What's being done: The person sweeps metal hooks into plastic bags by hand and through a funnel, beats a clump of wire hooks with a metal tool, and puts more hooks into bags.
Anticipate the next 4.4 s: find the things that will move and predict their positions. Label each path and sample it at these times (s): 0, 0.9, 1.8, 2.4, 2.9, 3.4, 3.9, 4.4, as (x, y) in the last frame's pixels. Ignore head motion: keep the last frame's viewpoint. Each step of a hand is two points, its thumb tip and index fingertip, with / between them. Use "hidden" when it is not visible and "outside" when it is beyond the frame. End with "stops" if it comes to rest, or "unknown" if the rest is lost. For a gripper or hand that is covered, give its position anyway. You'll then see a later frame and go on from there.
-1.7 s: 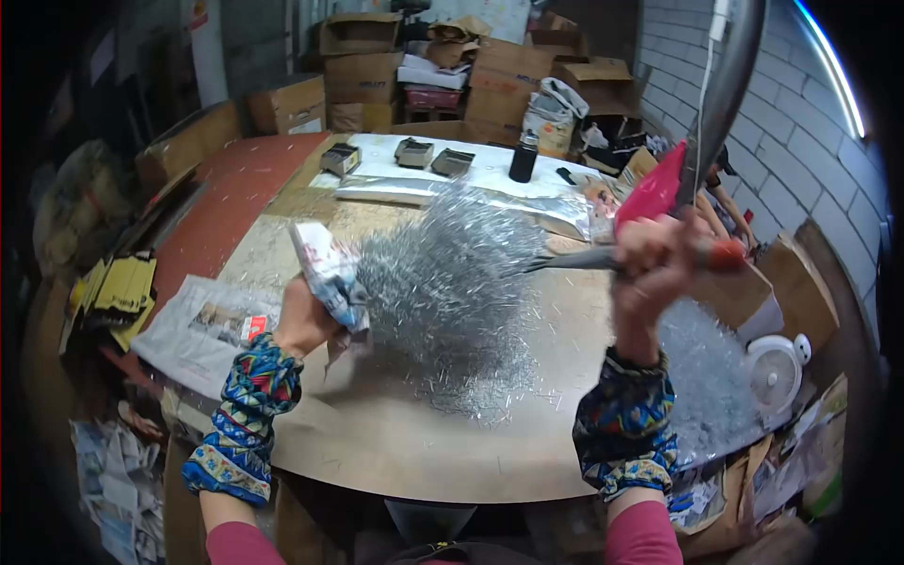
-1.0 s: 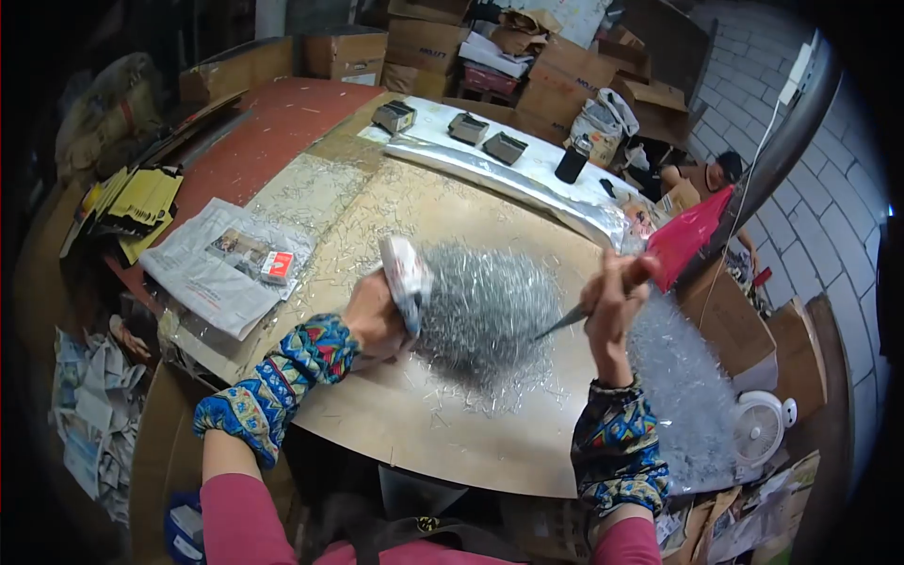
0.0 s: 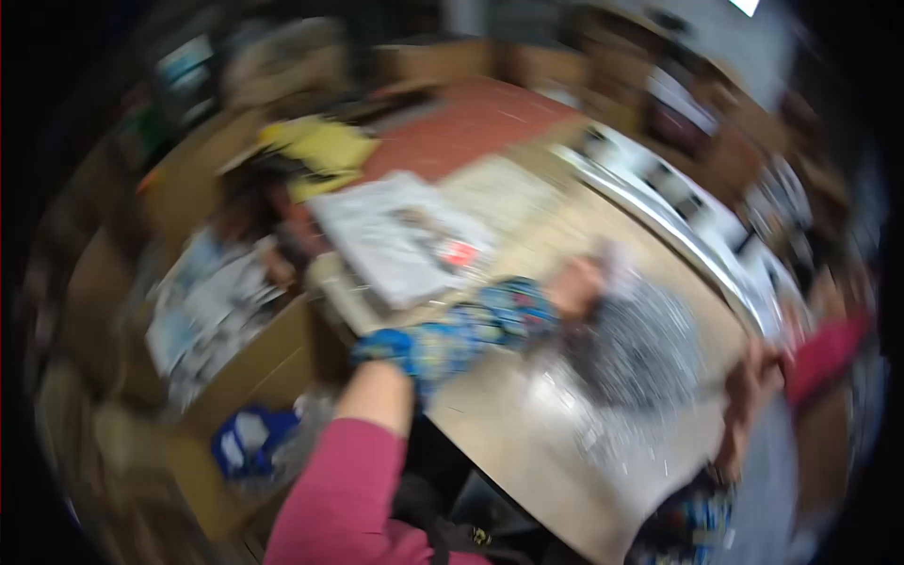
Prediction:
tangled clump of wire hooks: (643, 346) (734, 267) (713, 252) (732, 229) (689, 250) (673, 257) (652, 255) (649, 254)
metal tool with red-tipped handle: (756, 374) (781, 354) (792, 354) (831, 336) (794, 292) (763, 291) (730, 328) (715, 328)
folded newspaper wad: (610, 275) (813, 142) hidden hidden (691, 168) (607, 206) (587, 236) (584, 222)
left hand: (597, 290)/(601, 286) (796, 169)/(790, 151) (707, 137)/(706, 123) (711, 112)/(708, 108) (692, 159)/(705, 160) (620, 191)/(618, 184) (586, 228)/(595, 220) (577, 222)/(563, 218)
right hand: (752, 334)/(749, 352) (822, 335)/(805, 348) (819, 309)/(807, 324) (876, 310)/(858, 319) (822, 243)/(819, 251) (796, 275)/(784, 295) (750, 328)/(744, 329) (727, 328)/(719, 323)

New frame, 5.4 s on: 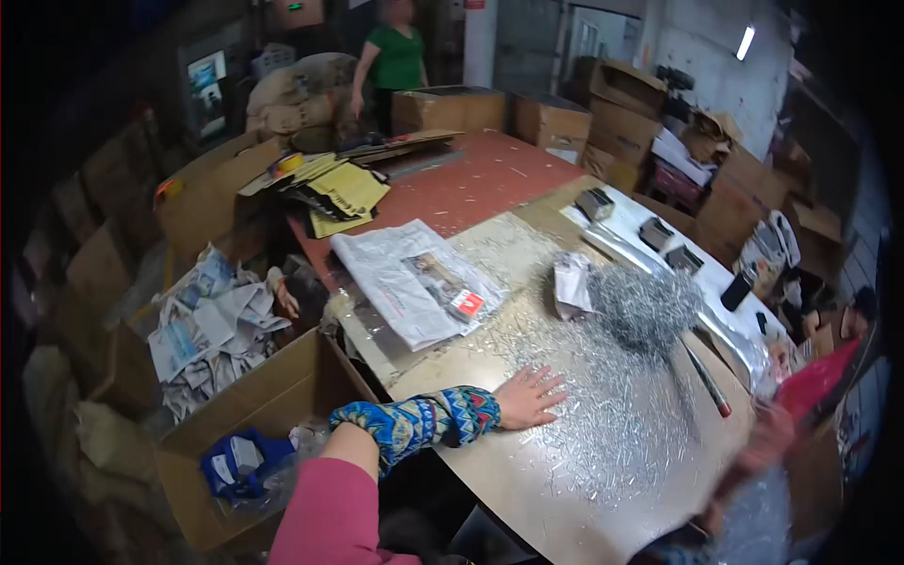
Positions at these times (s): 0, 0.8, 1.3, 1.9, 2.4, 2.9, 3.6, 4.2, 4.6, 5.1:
left hand: (550, 418)/(565, 391) (548, 421)/(548, 395) (543, 416)/(540, 406) (540, 410)/(538, 399) stops

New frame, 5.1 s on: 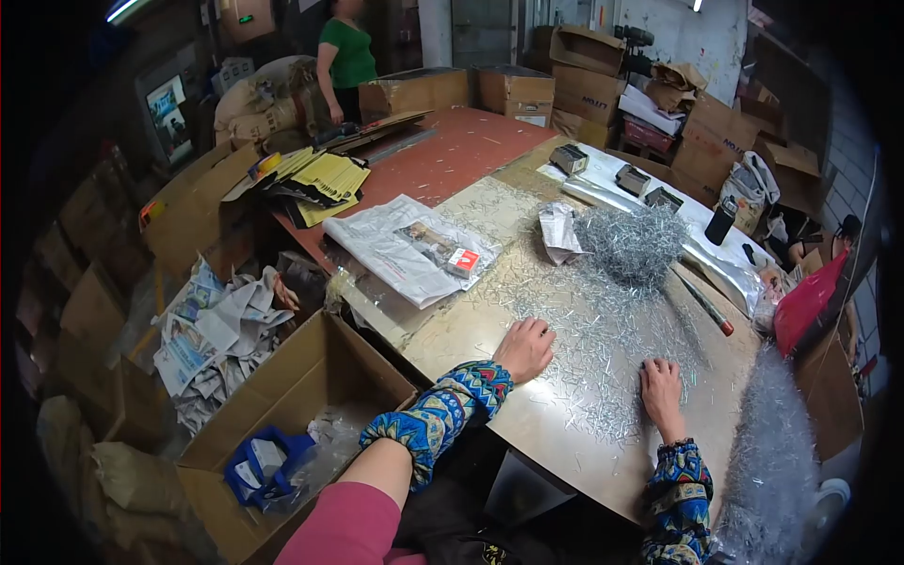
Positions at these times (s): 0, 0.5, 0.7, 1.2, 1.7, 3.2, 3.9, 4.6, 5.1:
left hand: (549, 350)/(552, 337) (545, 347)/(544, 343) (551, 348)/(556, 337) (547, 346)/(554, 335) (541, 337)/(548, 325) (437, 471)/(430, 469) (457, 552)/(465, 537) (503, 527)/(502, 532) (501, 521)/(504, 526)
right hand: (643, 373)/(646, 363) (655, 381)/(659, 377) (647, 392)/(656, 375) (674, 388)/(684, 370) (692, 432)/(693, 421) (491, 500)/(486, 498) (556, 523)/(564, 521) (574, 558)/(579, 556) outside/(602, 562)

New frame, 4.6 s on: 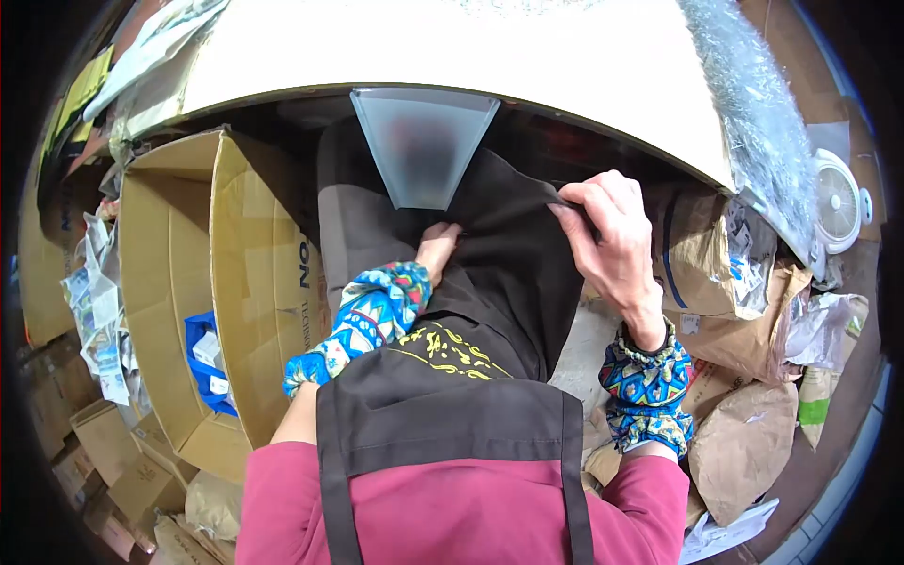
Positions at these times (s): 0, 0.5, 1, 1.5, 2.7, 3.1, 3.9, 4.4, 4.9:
small clear plastic bag: hidden hidden hidden hidden (194, 66) (299, 90) (416, 271) (421, 217) (419, 217)
left hand: (456, 225)/(461, 233) (445, 217)/(452, 221) (328, 25)/(353, 23) (367, 44)/(360, 32) (218, 83)/(203, 68) (290, 111)/(287, 97) (392, 244)/(385, 242) (390, 206)/(384, 195) (385, 191)/(395, 184)
right hand: (563, 207)/(568, 198) (609, 213)/(615, 198) (564, 122)/(556, 94) (491, 24)/outside (396, 67)/(380, 48) (315, 102)/(301, 67) (443, 249)/(440, 244) (461, 193)/(458, 190) (469, 9)/outside

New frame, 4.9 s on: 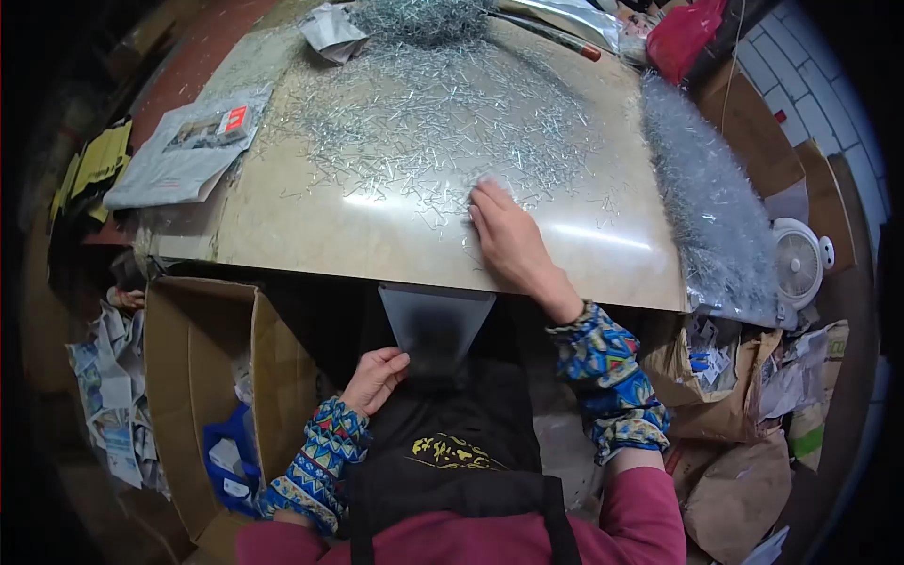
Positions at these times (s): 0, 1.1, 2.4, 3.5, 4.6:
small clear plastic bag: (431, 376) (433, 359) (418, 365) (426, 344) (638, 226)
left hand: (403, 356)/(409, 347) (424, 382)/(433, 357) (420, 389)/(430, 343) (432, 365)/(442, 329) (425, 251)/(427, 225)
right hand: (472, 211)/(473, 196) (459, 343)/(438, 329) (446, 381)/(440, 355) (432, 351)/(433, 315) (651, 203)/(650, 217)

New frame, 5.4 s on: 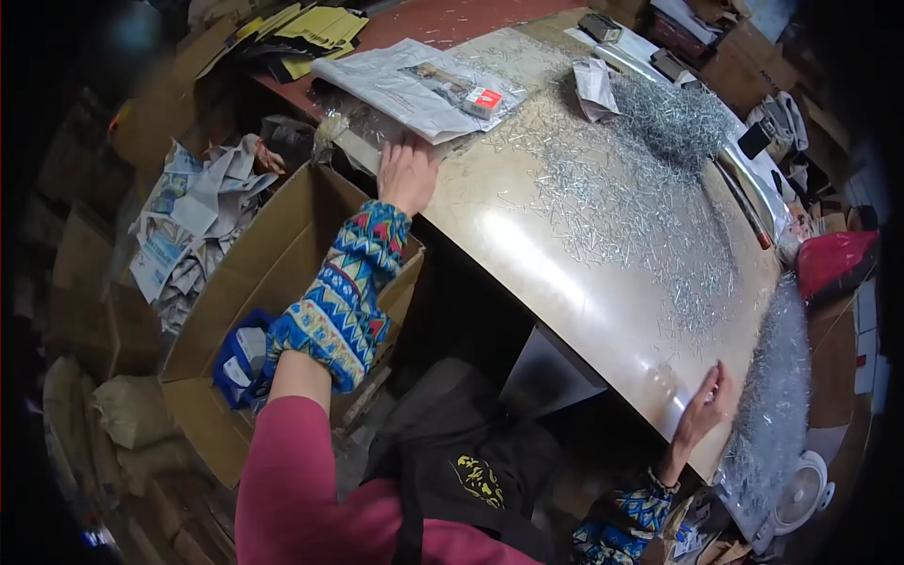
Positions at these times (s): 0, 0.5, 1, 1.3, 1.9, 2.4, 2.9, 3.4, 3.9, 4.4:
small clear plastic bag: hidden hidden hidden hidden (434, 177) (533, 358) (502, 428) (519, 413) (509, 418) (501, 414)
left hand: (432, 164)/(425, 158) (412, 155)/(406, 142) (423, 115)/(403, 90) (422, 120)/(403, 94) (465, 226)/(445, 182) (524, 343)/(532, 340) (490, 412)/(488, 405) (501, 391)/(499, 380) (505, 387)/(508, 387) (500, 415)/(514, 412)
right hand: (713, 372)/(719, 364) (658, 357)/(663, 349) (656, 360)/(659, 353) (653, 360)/(656, 352) (652, 359)/(656, 351) (540, 359)/(546, 349) (524, 434)/(523, 429) (575, 401)/(567, 397) (609, 303)/(617, 280) (595, 295)/(602, 272)

